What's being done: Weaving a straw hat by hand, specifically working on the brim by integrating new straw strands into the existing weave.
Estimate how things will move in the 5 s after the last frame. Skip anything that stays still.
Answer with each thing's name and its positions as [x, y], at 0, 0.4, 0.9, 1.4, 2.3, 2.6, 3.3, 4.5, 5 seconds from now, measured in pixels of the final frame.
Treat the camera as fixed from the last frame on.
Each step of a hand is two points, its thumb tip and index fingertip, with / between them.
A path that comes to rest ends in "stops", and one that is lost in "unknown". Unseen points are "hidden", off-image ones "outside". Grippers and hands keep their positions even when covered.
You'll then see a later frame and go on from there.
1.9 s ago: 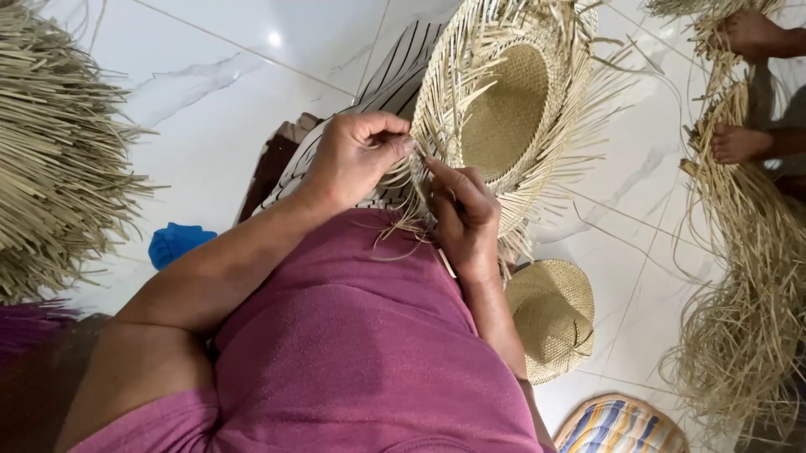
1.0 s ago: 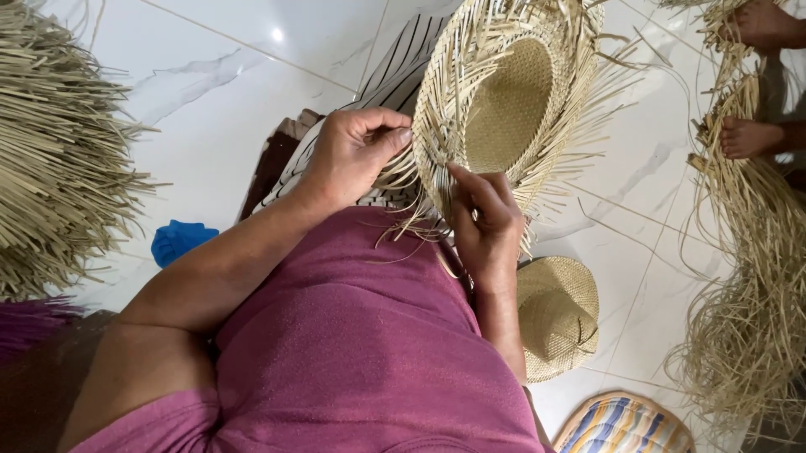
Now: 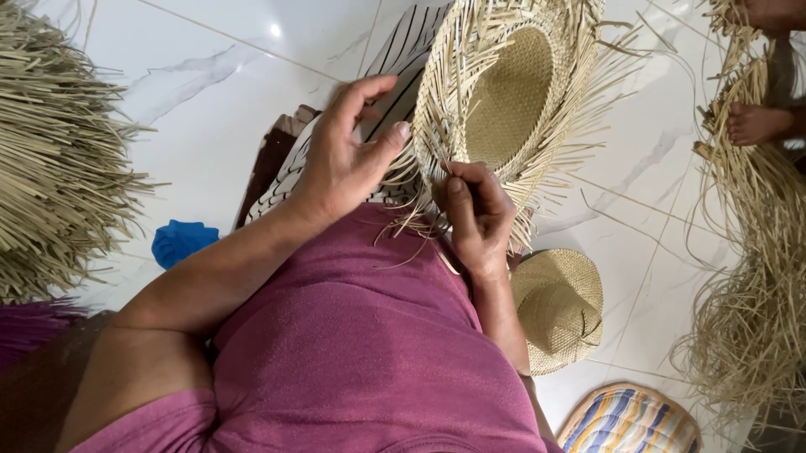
unfinished straw hat with frayed brim: [506, 98] [508, 97] [505, 99] [506, 100] [517, 102] [517, 102] [516, 105] [519, 108] [521, 110]
small metal weaving tool: [445, 169] [436, 173] [425, 179] [423, 178] [440, 156] [439, 160] [440, 163] [445, 177] [445, 177]
left hand: [409, 131]/[392, 82] [429, 159]/[434, 155] [422, 151]/[434, 145] [424, 145]/[432, 142] [410, 127]/[423, 113] [411, 128]/[423, 116] [417, 132]/[424, 122] [416, 152]/[446, 112] [421, 153]/[433, 151]
right hand: [450, 186]/[445, 173] [441, 190]/[441, 165] [438, 192]/[429, 171] [432, 191]/[427, 169] [459, 189]/[449, 169] [458, 191]/[448, 168] [455, 191]/[447, 171] [447, 184]/[448, 184] [446, 183]/[448, 183]

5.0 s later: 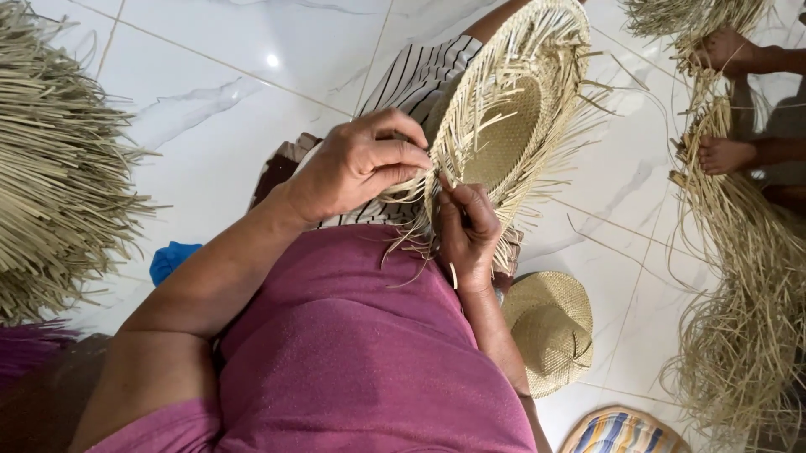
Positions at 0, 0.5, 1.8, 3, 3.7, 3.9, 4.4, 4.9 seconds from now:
left hand: [414, 169]/[426, 167] [418, 163]/[414, 158] [406, 178]/[408, 168] [406, 167]/[409, 160] [411, 170]/[408, 164] [417, 168]/[417, 139] [410, 166]/[411, 122] [426, 168]/[423, 172]
right hand: [439, 197]/[440, 197] [435, 196]/[436, 196] [436, 201]/[437, 203] [433, 202]/[433, 204] [433, 203]/[435, 205] [428, 202]/[432, 201] [433, 199]/[433, 182] [427, 191]/[430, 178]

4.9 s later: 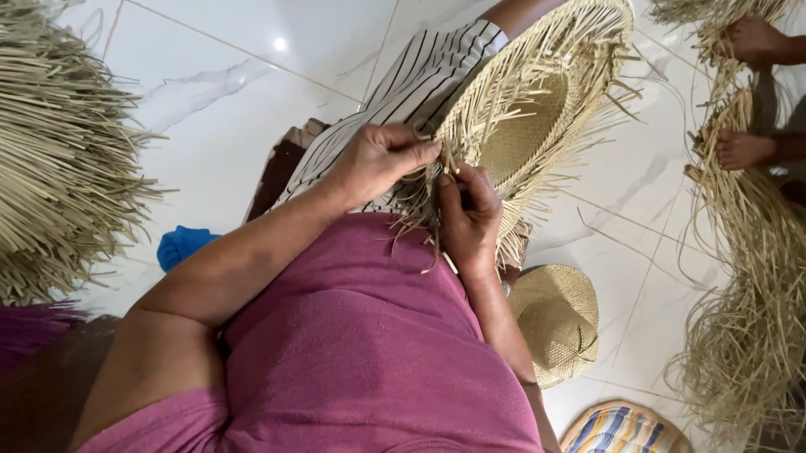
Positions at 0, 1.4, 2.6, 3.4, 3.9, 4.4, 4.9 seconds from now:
left hand: [438, 155]/[435, 160] [423, 127]/[420, 137] [417, 128]/[418, 127] [424, 139]/[427, 127] [420, 134]/[419, 125] [421, 141]/[426, 135] [424, 147]/[433, 144]
right hand: [438, 180]/[442, 166] [452, 210]/[440, 174] [489, 206]/[494, 178] [443, 188]/[432, 160] [446, 189]/[437, 157] [444, 191]/[435, 160] [444, 188]/[443, 163]

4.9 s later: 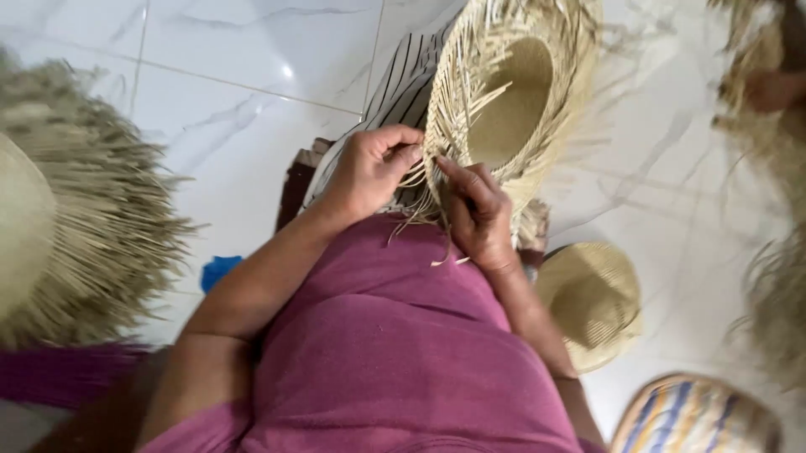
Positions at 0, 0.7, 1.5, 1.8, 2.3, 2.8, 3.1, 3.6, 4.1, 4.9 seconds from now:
unfinished straw hat with frayed brim: [509, 103] [508, 91] [528, 87] [521, 82] [517, 91] [513, 92] [513, 92] [515, 95] [521, 98] [527, 103]
left hand: [419, 149]/[427, 144] [428, 160]/[446, 157] [431, 186]/[466, 161] [418, 128]/[443, 122] [453, 171]/[457, 171] [437, 152]/[436, 149] [438, 143]/[441, 140] [438, 148]/[438, 140] [439, 127]/[442, 116] [450, 136]/[434, 115]
right hand: [448, 185]/[441, 161] [472, 188]/[456, 171] [472, 179]/[467, 161] [471, 178]/[467, 160] [467, 176]/[462, 160] [462, 176]/[459, 161] [462, 176]/[460, 160] [460, 179]/[456, 163] [463, 179]/[458, 159] [459, 174]/[457, 155]

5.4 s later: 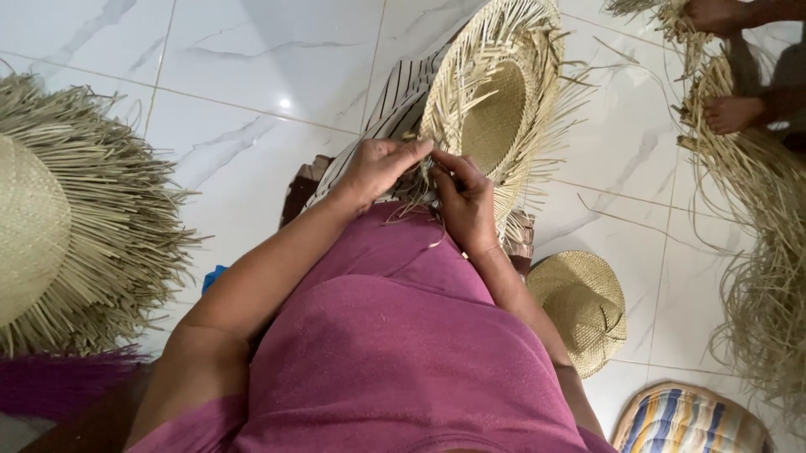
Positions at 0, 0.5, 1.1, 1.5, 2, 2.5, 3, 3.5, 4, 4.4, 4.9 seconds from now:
small metal weaving tool: hidden [427, 170] [426, 171] [432, 174] [439, 180] [439, 186] [439, 192] stops
left hand: [418, 147]/[412, 167] [428, 145]/[421, 152] [428, 146]/[424, 149] [427, 147]/[422, 150] [419, 144]/[415, 145] [417, 144]/[414, 147] [400, 137]/[403, 135] [408, 138]/[407, 141] [403, 140]/[401, 140] [408, 134]/[399, 142] [407, 133]/[398, 138]
right hand: [431, 176]/[428, 155] [431, 180]/[427, 158] [436, 176]/[425, 151] [446, 187]/[430, 155] [456, 200]/[440, 170] [458, 205]/[442, 174] [454, 207]/[436, 176] [453, 208]/[435, 176] stops

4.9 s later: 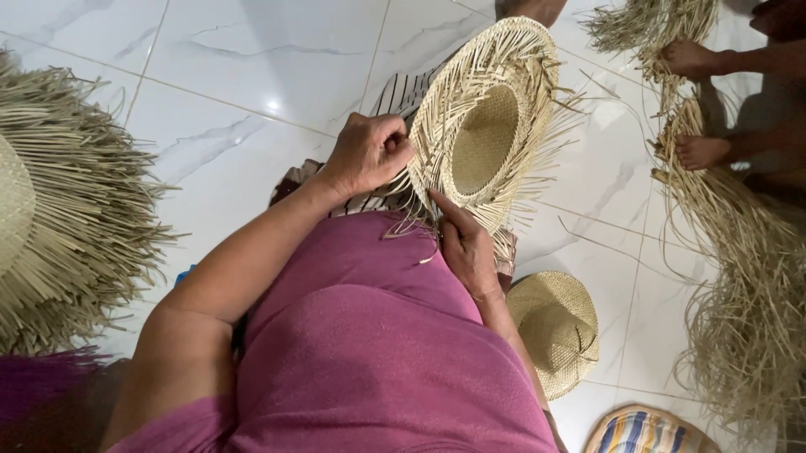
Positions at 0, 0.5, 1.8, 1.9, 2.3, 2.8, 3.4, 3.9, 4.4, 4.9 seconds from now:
unfinished straw hat with frayed brim: [484, 135] [482, 135] [482, 138] [482, 138] [483, 137] [476, 138] [482, 145] [486, 153] stops
left hand: [408, 145]/[399, 148] [408, 136]/[396, 148] [411, 122]/[397, 135] [413, 122]/[400, 136] [420, 113]/[411, 125] [402, 174]/[401, 170] [391, 169]/[399, 159] [404, 172]/[404, 164] [398, 175]/[412, 168] [398, 173]/[418, 169]
right hand: [444, 226]/[428, 192] [444, 225]/[429, 191] [441, 230]/[425, 195] [441, 229]/[426, 194] [444, 226]/[432, 198] [462, 219]/[455, 191] [423, 209]/[413, 187] [424, 212]/[413, 190] [426, 212]/[419, 193] [434, 209]/[422, 191]

